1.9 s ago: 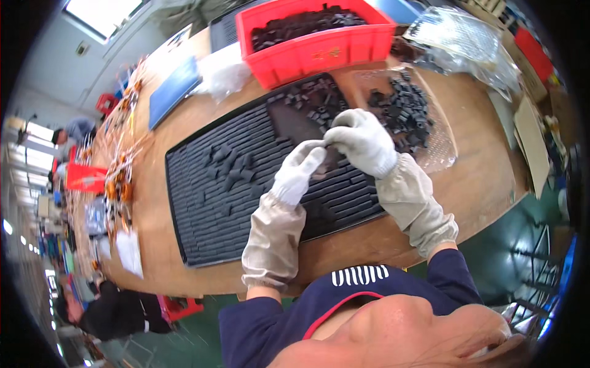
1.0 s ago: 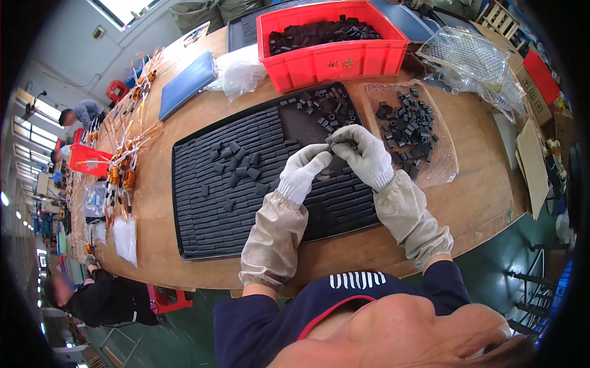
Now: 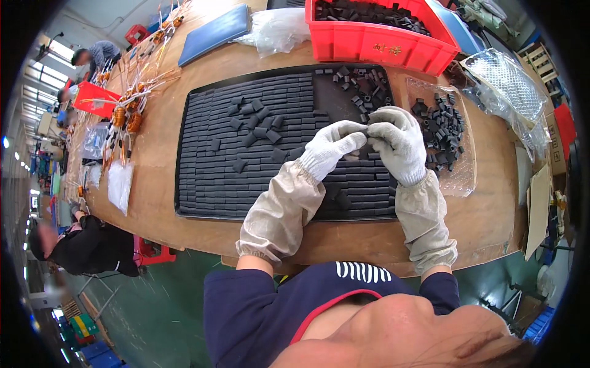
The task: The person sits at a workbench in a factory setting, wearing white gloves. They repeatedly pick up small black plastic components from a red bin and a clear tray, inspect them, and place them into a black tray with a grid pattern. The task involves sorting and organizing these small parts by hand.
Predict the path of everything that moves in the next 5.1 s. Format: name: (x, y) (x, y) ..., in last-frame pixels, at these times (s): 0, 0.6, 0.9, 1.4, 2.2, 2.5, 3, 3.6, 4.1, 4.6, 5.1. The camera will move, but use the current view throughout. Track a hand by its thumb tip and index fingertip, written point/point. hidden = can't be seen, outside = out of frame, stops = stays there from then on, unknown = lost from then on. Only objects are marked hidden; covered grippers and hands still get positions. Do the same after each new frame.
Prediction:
left hand: (361, 136)/(365, 131) (363, 136)/(367, 132) (366, 140)/(373, 131) (377, 165)/(383, 149) (318, 110)/(321, 100) (350, 117)/(353, 98) (371, 144)/(379, 131) (369, 150)/(373, 140) (374, 145)/(380, 133) (365, 147)/(373, 134) (368, 146)/(374, 133)
right hand: (376, 141)/(374, 129) (400, 124)/(387, 107) (402, 124)/(393, 100) (398, 130)/(394, 96) (430, 107)/(413, 93) (398, 119)/(399, 94) (396, 137)/(388, 97) (364, 155)/(371, 109) (394, 124)/(391, 97) (373, 153)/(373, 108) (377, 142)/(380, 99)

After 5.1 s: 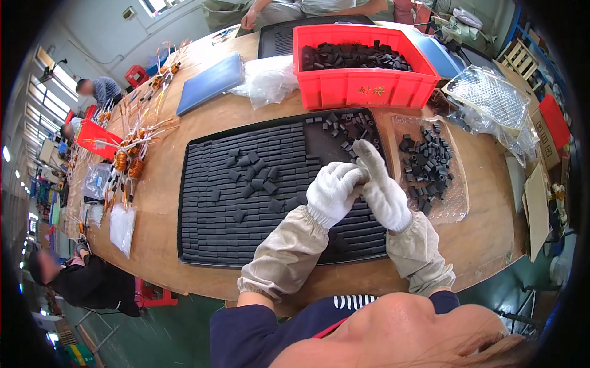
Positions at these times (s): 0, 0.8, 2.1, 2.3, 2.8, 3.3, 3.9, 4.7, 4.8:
small black flat component: hidden hidden hidden hidden (247, 170) (319, 163) (331, 168) (350, 176) (350, 177)
left hand: (360, 189)/(363, 177) (365, 186)/(368, 175) (278, 187)/(271, 167) (276, 185)/(271, 170) (231, 163)/(249, 159) (301, 154)/(324, 156) (342, 175)/(346, 174) (342, 176)/(346, 175) (342, 180)/(346, 177)
right hand: (366, 186)/(367, 143) (364, 192)/(369, 142) (382, 171)/(381, 155) (372, 175)/(371, 166) (362, 185)/(365, 176) (366, 162)/(364, 156) (352, 180)/(346, 170) (357, 176)/(352, 168) (357, 177)/(352, 169)

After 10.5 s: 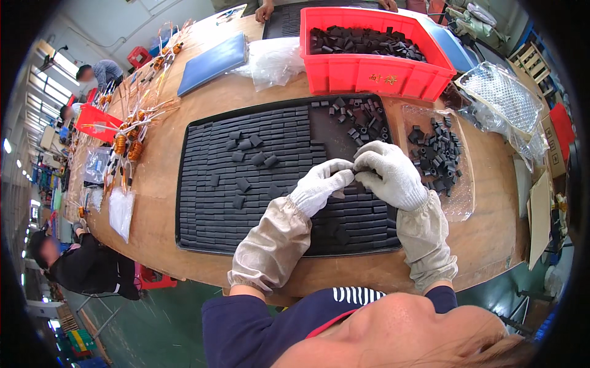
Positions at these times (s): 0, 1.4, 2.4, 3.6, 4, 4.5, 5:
small black flat component: hidden hidden hidden (351, 175) (335, 168) (330, 165) (327, 164)
left hand: (352, 172)/(355, 168) (350, 170)/(357, 158) (315, 132)/(314, 126) (342, 145)/(365, 157) (337, 147)/(347, 141) (330, 144)/(339, 138) (332, 144)/(335, 132)
right hand: (363, 179)/(360, 167) (353, 179)/(346, 163) (397, 141)/(394, 127) (366, 163)/(360, 153) (364, 163)/(364, 154) (363, 167)/(362, 162) (363, 170)/(362, 160)

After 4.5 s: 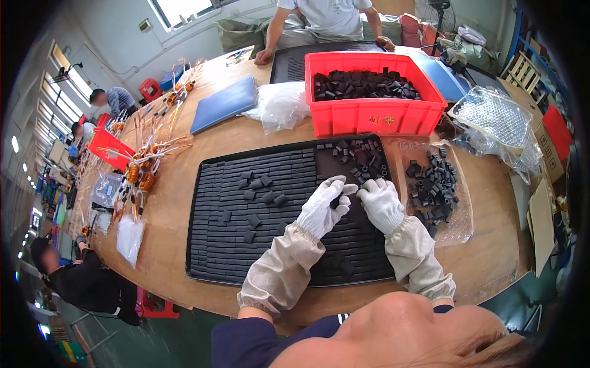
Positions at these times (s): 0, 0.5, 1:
small black flat component: (335, 202) (331, 201) (351, 188)
left hand: (335, 183)/(342, 177) (336, 183)/(339, 171) (353, 191)/(352, 182)
right hand: (365, 203)/(364, 198) (365, 206)/(364, 196) (362, 196)/(359, 182)

